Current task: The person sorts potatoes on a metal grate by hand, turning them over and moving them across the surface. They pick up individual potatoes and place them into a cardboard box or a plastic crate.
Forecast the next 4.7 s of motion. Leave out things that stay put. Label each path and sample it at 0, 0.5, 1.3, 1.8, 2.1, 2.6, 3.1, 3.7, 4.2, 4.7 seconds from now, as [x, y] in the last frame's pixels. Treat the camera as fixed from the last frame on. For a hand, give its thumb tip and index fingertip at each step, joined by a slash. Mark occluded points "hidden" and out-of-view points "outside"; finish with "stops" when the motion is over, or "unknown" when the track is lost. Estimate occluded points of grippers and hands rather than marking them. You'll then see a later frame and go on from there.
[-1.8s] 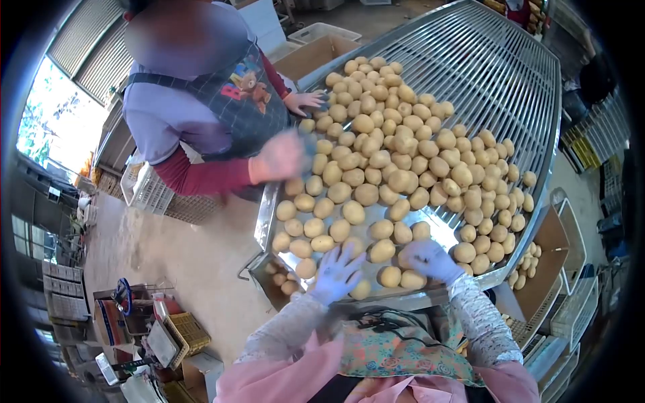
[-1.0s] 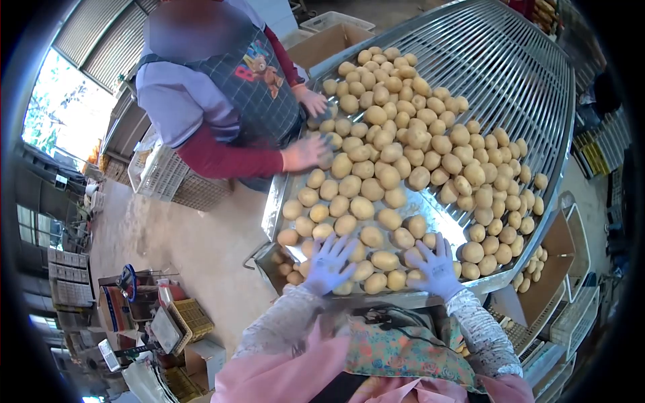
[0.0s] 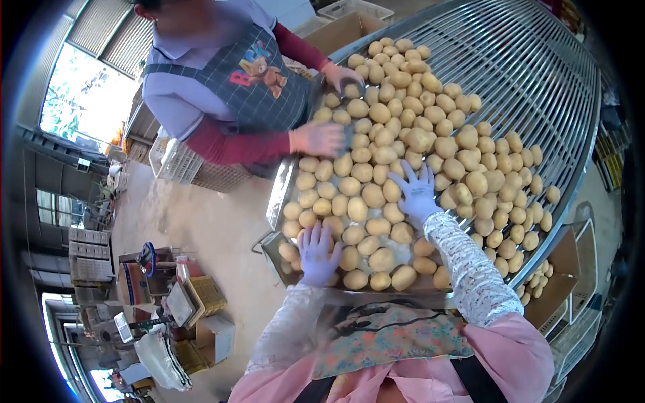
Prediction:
yellow potato: hidden hidden hidden [387, 280] [424, 281] [547, 297] hidden hidden hidden hidden
left hand: [345, 249]/[337, 227] [340, 272]/[336, 246] [355, 227]/[348, 204] [349, 221]/[341, 203] [369, 226]/[360, 213] [328, 273]/[332, 250] [330, 281]/[327, 257] [336, 269]/[336, 244] [355, 254]/[353, 232] [304, 241]/[298, 222]
right hand: [403, 201]/[392, 175] [407, 249]/[405, 227] [456, 286]/[471, 264] [380, 282]/[382, 260] [416, 282]/[426, 263] [533, 294]/[544, 289] [395, 286]/[387, 258] [413, 231]/[413, 215] [385, 262]/[379, 233] [341, 285]/[332, 262]

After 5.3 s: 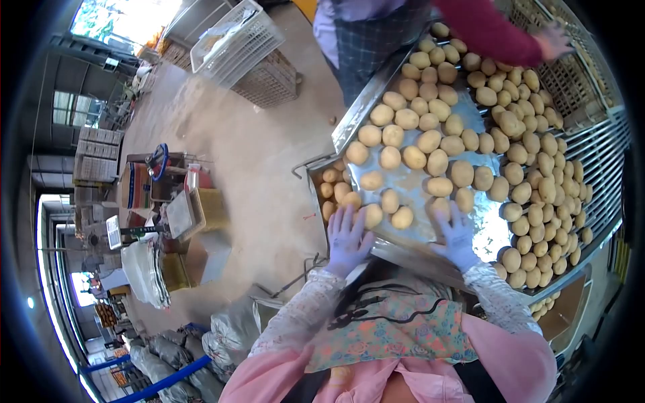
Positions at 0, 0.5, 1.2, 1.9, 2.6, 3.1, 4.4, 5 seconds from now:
left hand: [371, 235]/[366, 214] [340, 252]/[339, 249] [423, 156]/[410, 133] [433, 231]/[438, 199] [430, 229]/[432, 198] [431, 231]/[433, 198] [424, 233]/[423, 199] [427, 241]/[432, 207]
right hand: [431, 245]/[439, 209] [383, 215]/[370, 193] [517, 177]/[520, 169] [496, 203]/[508, 183] [467, 247]/[469, 235] [475, 193]/[478, 182] [523, 271]/[528, 266] [545, 205]/[560, 185]

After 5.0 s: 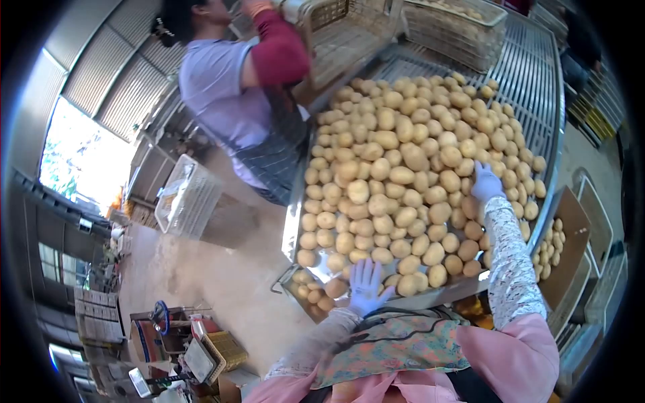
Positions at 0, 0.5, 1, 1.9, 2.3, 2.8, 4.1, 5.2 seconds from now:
grey-green sack on metal stand: hidden hidden hidden hidden hidden hidden outside [337, 361]
left hand: [392, 287]/[376, 261] [386, 286]/[372, 262] [373, 284]/[367, 260] [360, 277]/[344, 257] [370, 287]/[360, 262] [362, 295]/[354, 277] [327, 385]/[323, 387] [324, 346]/[323, 344]
right hand: [476, 186]/[477, 160] [501, 215]/[503, 198] [480, 310]/[485, 296] [412, 277]/[411, 259] [406, 288]/[398, 270] [389, 296]/[366, 281] [326, 302]/[323, 301] [328, 302]/[324, 299]

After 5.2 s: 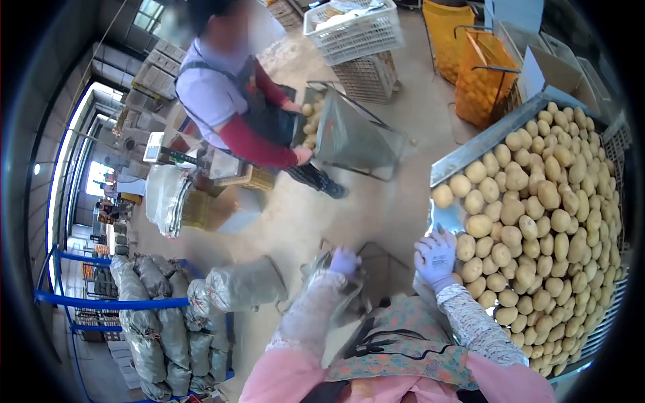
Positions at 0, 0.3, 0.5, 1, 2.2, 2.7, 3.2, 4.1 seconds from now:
grey-green sack on metal stand: [348, 287] [387, 250] [395, 234] [392, 226] [397, 216] [398, 200] stops
left hand: [355, 266]/[355, 263] [396, 200]/[393, 195] [401, 195]/[399, 179] [399, 290]/[404, 283] [377, 253]/[377, 247] [461, 267]/[479, 247] [474, 281]/[492, 258] [496, 278]/[505, 268]
right hand: [418, 254]/[418, 247] [417, 254]/[417, 246] [417, 254]/[417, 247] [419, 253]/[419, 249] [453, 307]/[462, 292] [446, 303]/[449, 292] [458, 317]/[461, 304] [464, 312]/[474, 300]

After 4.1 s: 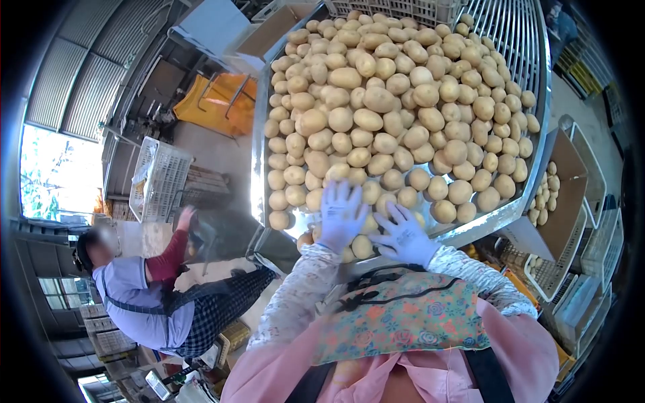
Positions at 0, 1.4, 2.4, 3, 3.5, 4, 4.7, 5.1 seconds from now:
yellow potato: hidden [427, 217] [421, 224] [545, 200] hidden hidden hidden hidden
yellow potato: hidden hidden [470, 208] [470, 208] [473, 205] [548, 188] hidden hidden
yellow potato: hidden hidden hidden hidden hidden [491, 199] [480, 179] hidden
left hand: [360, 208]/[355, 195] [359, 256]/[357, 228] [358, 253]/[356, 226] [395, 233]/[401, 210] [405, 238]/[409, 213] [360, 217]/[337, 195] [385, 191]/[384, 168] [421, 181]/[419, 163]
right hand: [384, 249]/[375, 236] [447, 215]/[446, 199] [431, 236]/[428, 210] [527, 196]/[544, 179] [465, 214]/[470, 197] [535, 185]/[545, 164] [477, 182]/[484, 160] [465, 203]/[466, 185]

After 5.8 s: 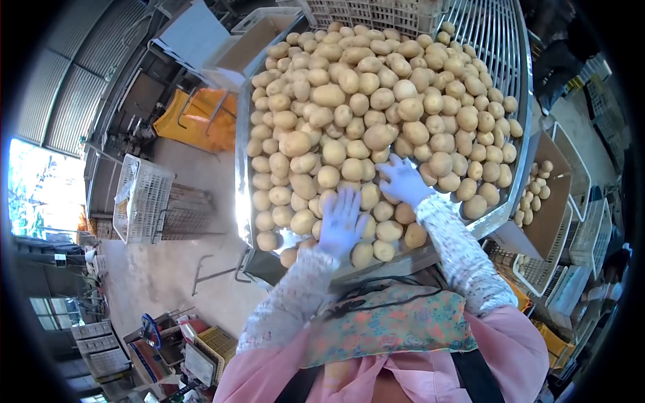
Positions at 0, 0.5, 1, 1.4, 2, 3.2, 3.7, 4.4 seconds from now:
yellow potato: [388, 173] [532, 168] hidden hidden hidden hidden hidden hidden
yellow potato: hidden [386, 233] [386, 233] [517, 199] [534, 191] hidden hidden hidden
yellow potato: hidden hidden hidden hidden hidden [416, 210] [414, 230] hidden
left hand: [368, 220]/[357, 189] [334, 227]/[325, 202] [335, 188]/[326, 166] [357, 192]/[346, 169] [354, 266]/[354, 240] [331, 211]/[318, 200] [399, 245]/[383, 214] [374, 259]/[370, 235]
right hand: [384, 183]/[381, 169] [515, 167]/[533, 158] [393, 237]/[389, 219] [520, 199]/[514, 190] [538, 196]/[528, 182] [409, 214]/[408, 199] [415, 226]/[411, 205] [376, 218]/[380, 209]

